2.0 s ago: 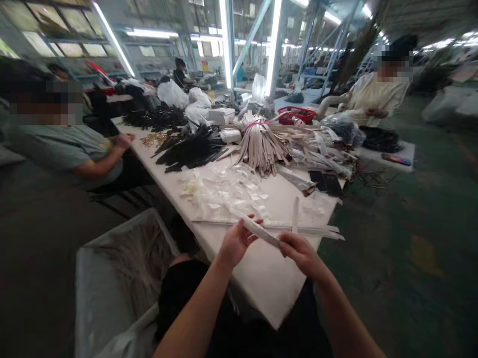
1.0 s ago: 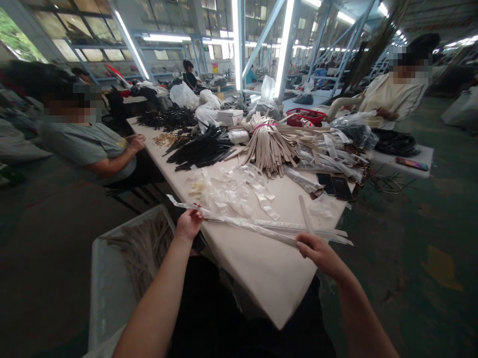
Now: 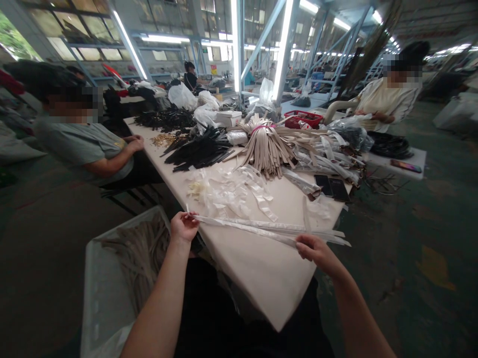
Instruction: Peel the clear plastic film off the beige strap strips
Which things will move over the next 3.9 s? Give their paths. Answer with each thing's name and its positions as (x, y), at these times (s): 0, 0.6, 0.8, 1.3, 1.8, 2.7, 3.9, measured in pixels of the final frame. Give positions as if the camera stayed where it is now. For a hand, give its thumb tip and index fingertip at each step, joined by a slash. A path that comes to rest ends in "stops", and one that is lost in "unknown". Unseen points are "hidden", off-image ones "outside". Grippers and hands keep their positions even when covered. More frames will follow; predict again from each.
beige strap in clear plastic sleeve: (266, 233) (269, 238) (267, 243) (264, 239) (267, 237) (264, 230) (266, 233)
left hand: (189, 215)/(185, 216) (189, 221)/(188, 219) (185, 224)/(185, 221) (184, 219)/(179, 218) (268, 241)/(272, 241) (257, 232)/(259, 234) (282, 237)/(282, 238)
right hand: (296, 245)/(296, 250) (301, 248)/(302, 252) (299, 251)/(301, 255) (296, 246)/(297, 250) (292, 237)/(292, 242) (288, 232)/(289, 235) (288, 234)/(287, 235)

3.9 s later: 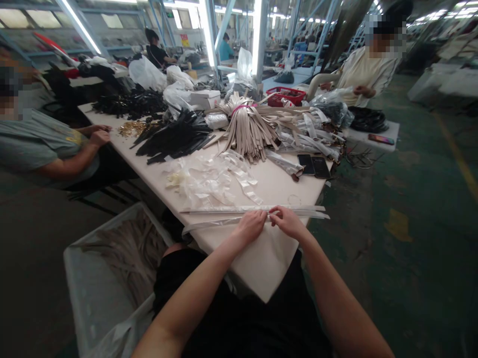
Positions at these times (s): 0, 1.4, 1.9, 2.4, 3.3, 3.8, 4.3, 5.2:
clear plastic sleeve: hidden (322, 238) hidden hidden (333, 214) (210, 226) (212, 203) (208, 186)
left hand: (264, 221)/(265, 222) (333, 238)/(336, 237) unknown
right hand: (270, 217)/(270, 219) (313, 236)/(313, 237) unknown

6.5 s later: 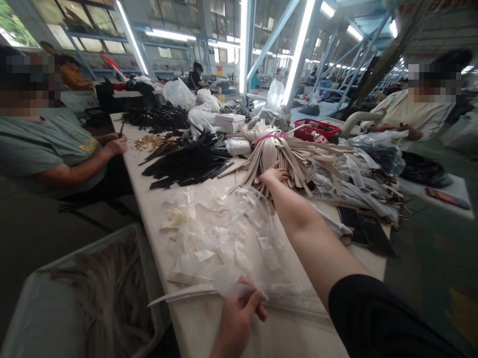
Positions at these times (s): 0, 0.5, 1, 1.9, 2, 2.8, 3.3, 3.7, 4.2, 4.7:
clear plastic sleeve: (226, 273) (222, 274) (227, 274) (226, 288) (224, 282) (221, 293) (228, 298) (228, 310) (237, 321) (225, 324)
beige strap strip: hidden hidden hidden hidden (289, 198) (296, 312) (299, 319) (311, 329) outside outside
bundle of beige straps with pink band: (272, 157) (271, 159) (269, 165) (283, 192) stops
left hand: (261, 291)/(259, 297) (259, 295)/(259, 299) (260, 298)/(257, 300) (261, 307)/(265, 308) (261, 310)/(266, 311) (258, 316)/(261, 314) (268, 328)/(268, 323) (275, 353)/(275, 342) outside outside
right hand: (261, 177)/(281, 162) (271, 178)/(285, 162) (267, 189)/(284, 177) unknown

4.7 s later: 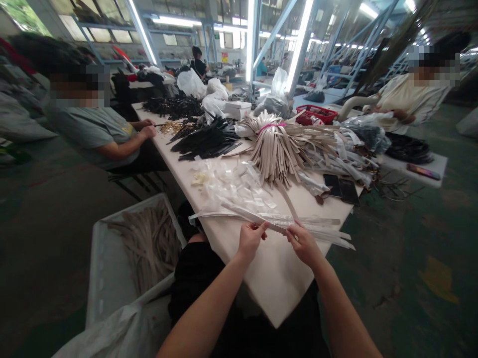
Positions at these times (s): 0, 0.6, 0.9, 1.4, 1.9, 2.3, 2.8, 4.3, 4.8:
clear plastic sleeve: (238, 209) (234, 216) (237, 218) (227, 216) (235, 222) (241, 224) (255, 223) stops
beige strap strip: (284, 230) (279, 231) (276, 231) (268, 228) (269, 233) (261, 230) (257, 224) stops
left hand: (271, 224)/(271, 229) (272, 226)/(273, 231) (276, 229)/(277, 233) (275, 228)/(275, 233) (281, 232)/(281, 236) (293, 235)/(293, 241) (256, 227)/(253, 225) (269, 234)/(267, 215) (264, 231)/(261, 213)
right hand: (285, 233)/(285, 240) (286, 234)/(286, 240) (286, 235)/(286, 239) (292, 237)/(292, 241) (295, 240)/(298, 248) (291, 238)/(290, 238) (318, 227)/(316, 227) (333, 217)/(344, 211) (338, 223)/(348, 221)

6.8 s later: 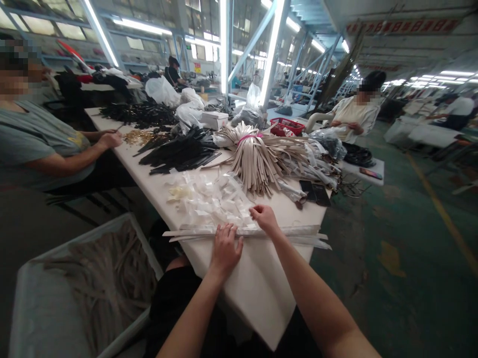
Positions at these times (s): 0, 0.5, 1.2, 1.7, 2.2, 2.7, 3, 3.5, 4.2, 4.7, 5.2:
clear plastic sleeve: (240, 204) (237, 217) (235, 222) (236, 223) (225, 219) (220, 220) (218, 216) (221, 216) (220, 216) (226, 218) (239, 218)
beige strap strip: hidden hidden hidden hidden hidden (246, 185) (246, 201) (256, 212) (257, 214) (267, 226) (271, 233)
left hand: (241, 239)/(240, 229) (248, 228)/(247, 232) (251, 237)/(251, 240) (254, 240)/(255, 241) (241, 232)/(245, 239) (238, 233)/(241, 235) (235, 232)/(238, 235) (237, 231)/(239, 235) (238, 232)/(239, 238) (255, 240)/(252, 251) (269, 244)/(266, 252)
right hand: (250, 209)/(250, 214) (252, 244)/(253, 250) (255, 235)/(251, 243) (253, 238)/(253, 247) (244, 195)/(246, 201) (250, 190)/(251, 190) (262, 220)/(259, 215) (254, 237)/(250, 239) (254, 244)/(252, 244) (268, 250)/(272, 262) (275, 252)/(275, 261)

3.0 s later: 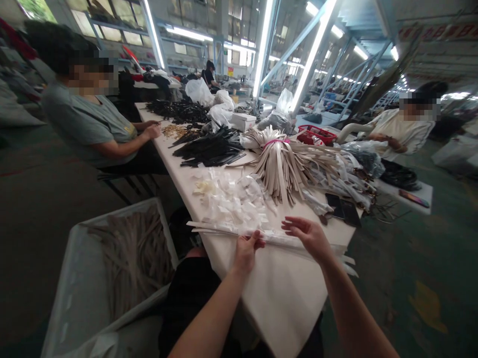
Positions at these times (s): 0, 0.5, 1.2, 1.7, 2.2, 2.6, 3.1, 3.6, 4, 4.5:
clear plastic sleeve: (243, 214) (246, 214) (246, 214) (254, 216) (266, 219) (269, 221) (275, 220) (280, 223) (281, 228) (284, 234)
beige strap strip: (275, 204) (283, 216) (283, 219) (295, 233) (298, 241) (301, 244) (316, 256) (324, 262) (321, 264) (315, 259)
left hand: (260, 232)/(261, 236) (261, 232)/(261, 236) (263, 233)/(262, 239) (282, 245)/(276, 255) (296, 252)/(291, 260) (305, 253)/(299, 259) (310, 248)/(304, 255) (321, 255)/(314, 263) (325, 261)/(318, 269) (340, 280)/(334, 284)
right hand: (290, 226)/(286, 220) (279, 241)/(273, 242) (277, 249)/(275, 248) (294, 258)/(297, 271) (301, 262)/(300, 272) (308, 262)/(304, 270) (325, 267)/(322, 274) (337, 279)/(335, 288) (340, 283)/(340, 296) (344, 286)/(343, 301)

